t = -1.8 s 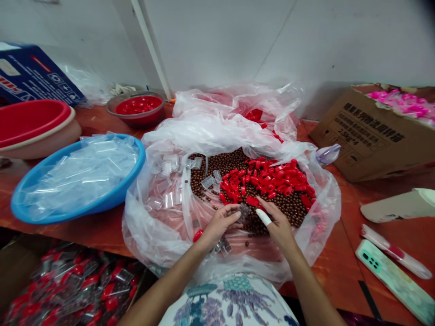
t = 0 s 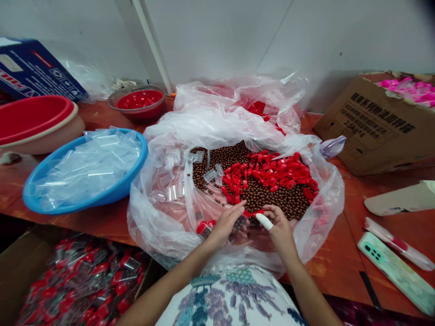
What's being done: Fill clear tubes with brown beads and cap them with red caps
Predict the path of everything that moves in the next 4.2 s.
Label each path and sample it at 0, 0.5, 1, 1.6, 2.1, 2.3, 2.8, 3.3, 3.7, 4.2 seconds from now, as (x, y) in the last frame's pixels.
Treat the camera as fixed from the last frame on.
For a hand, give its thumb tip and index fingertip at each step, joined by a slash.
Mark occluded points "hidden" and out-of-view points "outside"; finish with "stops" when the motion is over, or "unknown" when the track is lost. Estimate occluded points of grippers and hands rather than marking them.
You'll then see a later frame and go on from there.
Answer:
clear plastic tube: (240, 224) (241, 226) (230, 228) (225, 236) stops
red cap: (246, 214) (246, 215) (236, 217) (220, 226) stops
clear plastic tube: hidden hidden hidden (216, 180) (216, 192) (220, 195) (245, 204) (247, 205) (251, 206) (253, 207)
left hand: (242, 209)/(244, 201) (240, 205)/(254, 215) (232, 201)/(239, 200) (220, 182)/(223, 175) (219, 195)/(222, 187) (226, 198)/(227, 196) (246, 204)/(247, 200) (248, 207)/(250, 201) (252, 208)/(254, 204) (255, 208)/(257, 201)
right hand: (258, 216)/(260, 205) (242, 232)/(247, 208) (232, 239)/(235, 211) (231, 228)/(217, 220) (237, 198)/(233, 190) (245, 194)/(245, 182) (272, 207)/(274, 199) (270, 211)/(273, 200) (272, 213)/(275, 205) (276, 211)/(275, 200)

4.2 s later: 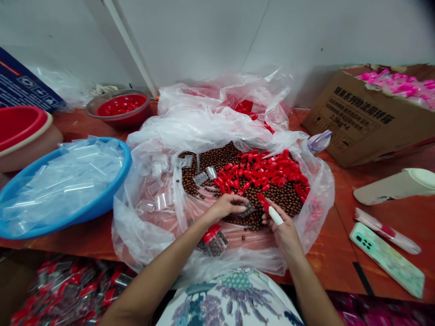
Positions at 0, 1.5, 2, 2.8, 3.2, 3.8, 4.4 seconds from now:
clear plastic tube: (245, 209) (243, 217) (245, 217) (241, 219) (241, 222) (236, 228) (232, 226)
red cap: (265, 206) (252, 210) (256, 209) (245, 210) (247, 211) (240, 217) (236, 216)
left hand: (247, 211)/(249, 203) (242, 219)/(244, 210) (242, 219)/(247, 210) (240, 217)/(243, 211) (236, 205)/(247, 212) (235, 205)/(248, 212) (233, 205)/(245, 211)
right hand: (269, 212)/(267, 200) (251, 215)/(253, 201) (261, 209)/(256, 202) (239, 231)/(243, 205) (239, 230)/(244, 208) (239, 237)/(243, 210) (255, 212)/(249, 206)

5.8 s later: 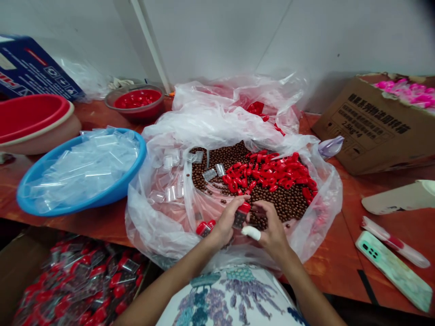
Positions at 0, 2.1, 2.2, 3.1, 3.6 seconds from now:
clear plastic tube: (240, 218) (232, 236) (229, 233) hidden hidden
red cap: (244, 207) (233, 224) (231, 221) hidden hidden
bunch of red-capped bead tubes: (206, 229) (204, 235) (205, 235) (210, 236) (163, 250)
left hand: (243, 200)/(251, 196) (230, 210)/(243, 215) unknown
right hand: (247, 227)/(253, 202) (228, 243)/(232, 224) (226, 243)/(230, 217) (218, 252)/(219, 217) (187, 254)/(189, 213)

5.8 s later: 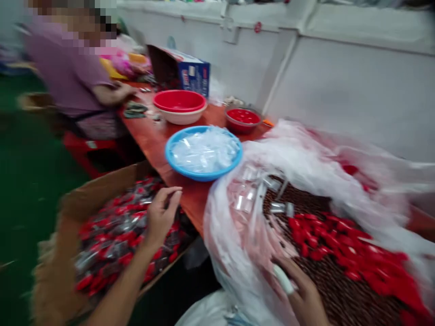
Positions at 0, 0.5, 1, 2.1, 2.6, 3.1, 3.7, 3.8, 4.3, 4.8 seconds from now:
clear plastic tube: (278, 207) (278, 207) (277, 216) (291, 244) (308, 261) (339, 289) (310, 259) (308, 256) (312, 263) (311, 273)
red cap: hidden hidden hidden hidden hidden hidden (352, 267) (349, 263) (340, 270) (333, 276)
right hand: (284, 275)/(275, 261) (303, 246)/(292, 229) (282, 223)/(275, 209) (353, 313)/(343, 292) outside/(359, 306) outside/(377, 307) (356, 278)/(344, 261) (346, 264)/(341, 252) (347, 271)/(338, 258) (342, 278)/(326, 271)

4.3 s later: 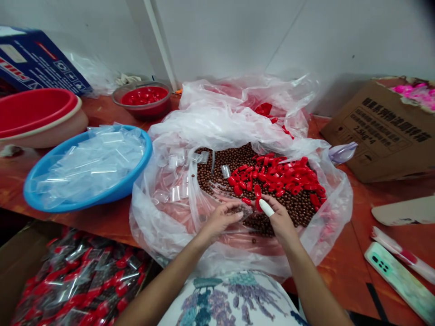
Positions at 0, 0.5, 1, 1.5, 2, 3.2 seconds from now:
clear plastic tube: (244, 210) (246, 219) (247, 224) (247, 226) (242, 226) (240, 239)
red cap: (258, 204) (254, 213) (250, 212) (249, 214) (242, 214) (239, 224)
left hand: (245, 215)/(246, 205) (253, 224)/(253, 213) (251, 226)/(250, 214) (251, 229)/(249, 217) (250, 227)/(247, 214) (228, 209)/(256, 225)
right hand: (261, 203)/(257, 196) (258, 211)/(251, 211) (242, 233)/(249, 205) (246, 233)/(249, 208) (247, 229)/(247, 207) (245, 242)/(241, 221)

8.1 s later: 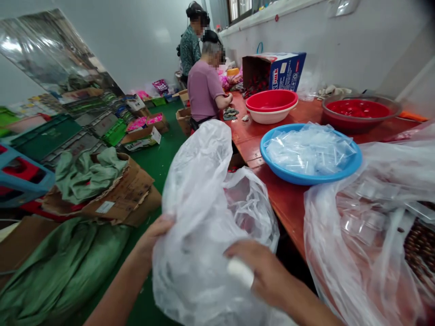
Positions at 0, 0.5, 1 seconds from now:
large empty translucent plastic bag: (207, 226) (186, 226) (224, 208)
left hand: (190, 221)/(199, 212) (107, 226)/(108, 225) unknown
right hand: (236, 274)/(223, 253) (276, 233)/(258, 215) (293, 236)/(277, 215)

